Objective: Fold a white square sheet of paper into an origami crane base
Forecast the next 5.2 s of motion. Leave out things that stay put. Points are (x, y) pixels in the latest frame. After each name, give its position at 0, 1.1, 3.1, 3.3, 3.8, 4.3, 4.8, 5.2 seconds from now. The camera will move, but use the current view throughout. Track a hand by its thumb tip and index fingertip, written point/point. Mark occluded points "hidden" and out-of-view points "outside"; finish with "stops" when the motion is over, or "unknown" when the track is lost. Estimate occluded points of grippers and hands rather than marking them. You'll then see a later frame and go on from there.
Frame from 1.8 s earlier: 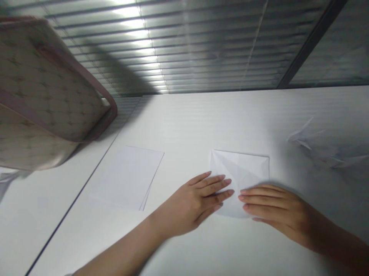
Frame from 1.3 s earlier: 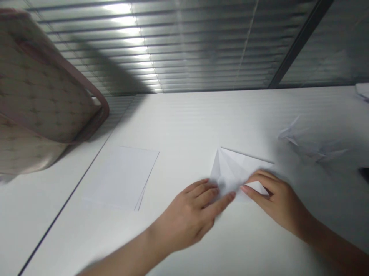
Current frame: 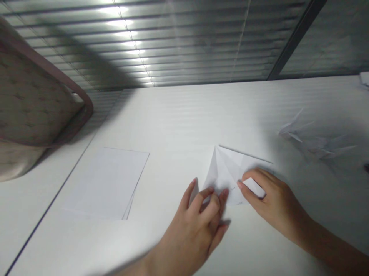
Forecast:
left hand: (229, 224)/(229, 194) (240, 267)/(235, 219) (230, 263)/(241, 233) (235, 263)/(225, 209) (242, 260)/(227, 203) (232, 248)/(230, 202) (234, 249)/(231, 200) (240, 252)/(231, 203)
right hand: (242, 183)/(243, 183) (242, 205)/(226, 197) (245, 207)/(228, 198) (242, 205)/(227, 194) (243, 206)/(226, 191) (246, 205)/(225, 189) (244, 203)/(224, 187) (248, 185)/(243, 162)

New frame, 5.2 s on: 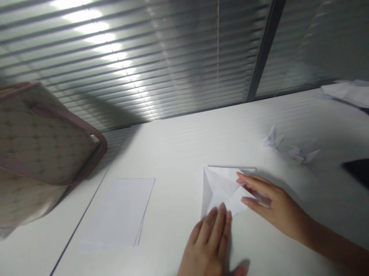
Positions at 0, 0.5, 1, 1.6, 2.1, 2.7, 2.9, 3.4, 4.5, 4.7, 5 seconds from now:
creased white origami paper: (229, 190) (220, 186) (213, 188) (213, 189) (214, 189) (214, 191) (215, 191) (213, 191) stops
left hand: (246, 266)/(232, 216) (215, 233)/(218, 208) (217, 237)/(219, 210) (207, 206)/(206, 221) (204, 205)/(199, 221) (204, 205)/(201, 221) (203, 206)/(201, 221) (206, 212)/(221, 200) (224, 239)/(232, 206) stops
right hand: (245, 197)/(237, 176) (255, 192)/(248, 199) (247, 202)/(231, 200) (242, 195)/(243, 199) (241, 193)/(247, 198) (240, 192)/(248, 198) (240, 191)/(248, 197) (239, 190)/(247, 196) (239, 191)/(248, 195) (240, 190)/(249, 195) (243, 190)/(252, 194)

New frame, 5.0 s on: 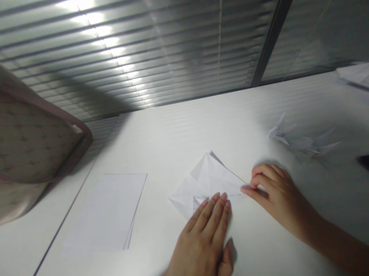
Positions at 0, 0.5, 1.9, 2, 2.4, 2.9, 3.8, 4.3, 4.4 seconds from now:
creased white origami paper: (209, 189) (209, 189) (209, 190) (208, 190) (207, 191) (208, 189) (212, 196) stops
left hand: (223, 242)/(231, 206) (219, 239)/(230, 205) (221, 239)/(231, 206) (221, 239)/(231, 206) (220, 238)/(231, 206) (217, 236)/(229, 208) (206, 213)/(194, 199) (206, 215)/(193, 201) (206, 214)/(193, 202)
right hand: (245, 187)/(254, 191) (260, 177)/(260, 179) (249, 184)/(256, 189) (251, 183)/(257, 187) (260, 188)/(246, 182) (248, 199)/(236, 190) (242, 201)/(248, 205) stops

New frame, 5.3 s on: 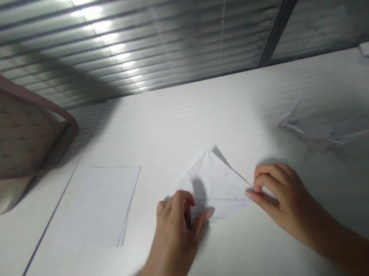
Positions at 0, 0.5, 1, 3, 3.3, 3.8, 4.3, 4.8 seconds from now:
creased white origami paper: (211, 192) (210, 191) (208, 189) (208, 192) (207, 192) (208, 191) (208, 185) (206, 186)
left hand: (203, 210)/(193, 208) (202, 209)/(200, 201) (218, 229)/(239, 212) (219, 242)/(224, 223) (229, 250)/(226, 214) (240, 248)/(244, 209) (237, 246)/(244, 214) (235, 241)/(251, 212)
right hand: (250, 191)/(259, 194) (247, 192)/(252, 197) (246, 192)/(250, 196) (279, 224)/(256, 205) (277, 220)/(255, 201) (276, 221)/(254, 204) (272, 208)/(263, 199) (258, 207)/(257, 208)

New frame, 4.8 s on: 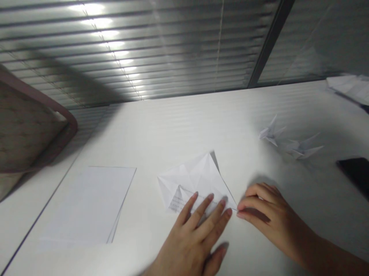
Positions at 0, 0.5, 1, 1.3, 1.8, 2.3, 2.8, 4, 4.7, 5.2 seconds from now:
creased white origami paper: (196, 189) (196, 189) (195, 189) (195, 190) (194, 190) (194, 190) (193, 192) (224, 204) (221, 206) (222, 212)
left hand: (219, 241)/(234, 213) (223, 244)/(235, 217) (220, 246)/(234, 216) (220, 244)/(233, 215) (220, 244)/(227, 213) (213, 237)/(221, 206) (194, 223)/(198, 200) (201, 222)/(190, 183) (212, 230)/(213, 192) (209, 232)/(212, 194)
right hand: (241, 209)/(240, 210) (240, 207)/(239, 213) (241, 198)/(241, 204) (235, 202)/(238, 199) (233, 202)/(237, 199) (232, 198)/(235, 199) (228, 218)/(212, 197) (248, 213)/(239, 172) (233, 215)/(221, 183) (241, 222)/(225, 194)

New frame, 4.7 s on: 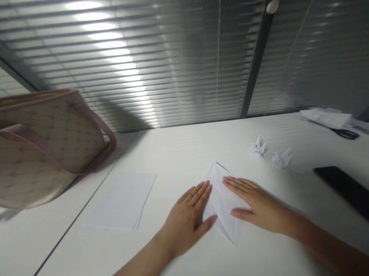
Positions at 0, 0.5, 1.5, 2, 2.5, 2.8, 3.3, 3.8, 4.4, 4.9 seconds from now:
creased white origami paper: (223, 201) (223, 206) (222, 211) (223, 217) (222, 219) (225, 224) (225, 227) (228, 218) (229, 218) (229, 221)
left hand: (216, 219)/(216, 187) (213, 220)/(215, 190) (209, 215)/(212, 198) (218, 221)/(216, 193) (215, 219)/(216, 196) (215, 233)/(202, 186) (205, 228)/(200, 186) (217, 221)/(202, 180) (224, 224)/(227, 216) (221, 223)/(215, 205)
right hand: (234, 211)/(222, 183) (240, 217)/(226, 193) (240, 215)/(224, 193) (239, 220)/(223, 199) (240, 223)/(223, 198) (245, 230)/(226, 197) (244, 230)/(225, 202) (230, 222)/(222, 198) (229, 219)/(219, 204) (231, 222)/(218, 217)

